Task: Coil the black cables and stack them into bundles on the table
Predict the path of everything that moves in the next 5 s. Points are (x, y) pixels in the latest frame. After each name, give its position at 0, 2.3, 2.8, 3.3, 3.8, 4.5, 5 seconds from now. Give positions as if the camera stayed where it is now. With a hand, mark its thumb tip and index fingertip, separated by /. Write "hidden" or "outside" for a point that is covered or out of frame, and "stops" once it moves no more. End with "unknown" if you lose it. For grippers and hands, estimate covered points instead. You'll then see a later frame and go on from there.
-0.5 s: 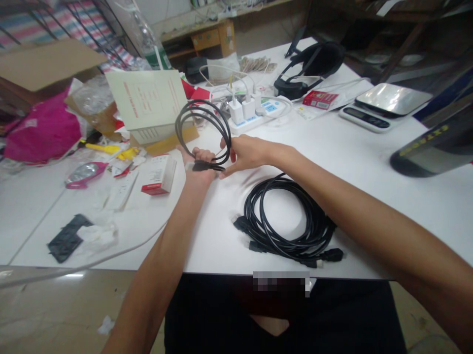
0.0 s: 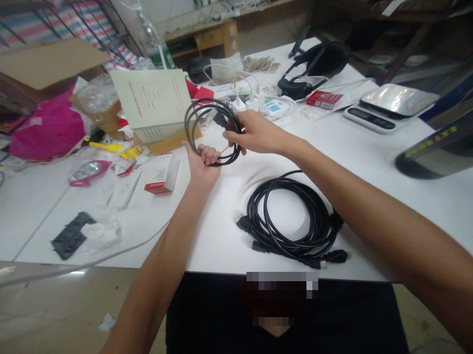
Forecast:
small coil of black cable: (213, 133) hidden (256, 148) (264, 164) (262, 166) (260, 172) (260, 171)
thick bundle of coiled black cables: (290, 218) (264, 186) (263, 180) (260, 181) stops
left hand: (177, 133)/(199, 151) (253, 169)/(260, 158) (248, 164)/(250, 152) (249, 149)/(251, 152) (253, 155)/(251, 144) (248, 163)/(253, 147) (248, 162)/(252, 148)

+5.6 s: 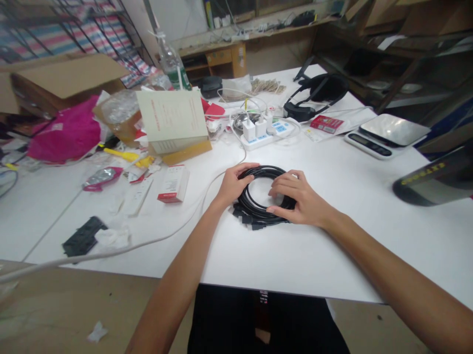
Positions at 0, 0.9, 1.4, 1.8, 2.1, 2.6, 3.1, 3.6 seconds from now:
small coil of black cable: (264, 190) (265, 188) (265, 189) (265, 189) (265, 190) (268, 190) (288, 172) (289, 170)
thick bundle of coiled black cables: (263, 198) (264, 195) (264, 197) (264, 197) (264, 197) (266, 198) (286, 178) (287, 177)
left hand: (256, 178)/(261, 167) (255, 178)/(259, 167) (255, 178)/(260, 167) (255, 178)/(260, 167) (255, 178)/(261, 168) (257, 175)/(258, 166) (243, 160)/(243, 158) (239, 160)/(240, 158)
right hand: (267, 212)/(271, 199) (264, 221)/(273, 203) (265, 223)/(274, 205) (266, 224)/(274, 206) (267, 224)/(275, 206) (261, 240)/(271, 212) (271, 202)/(288, 193) (272, 197)/(289, 190)

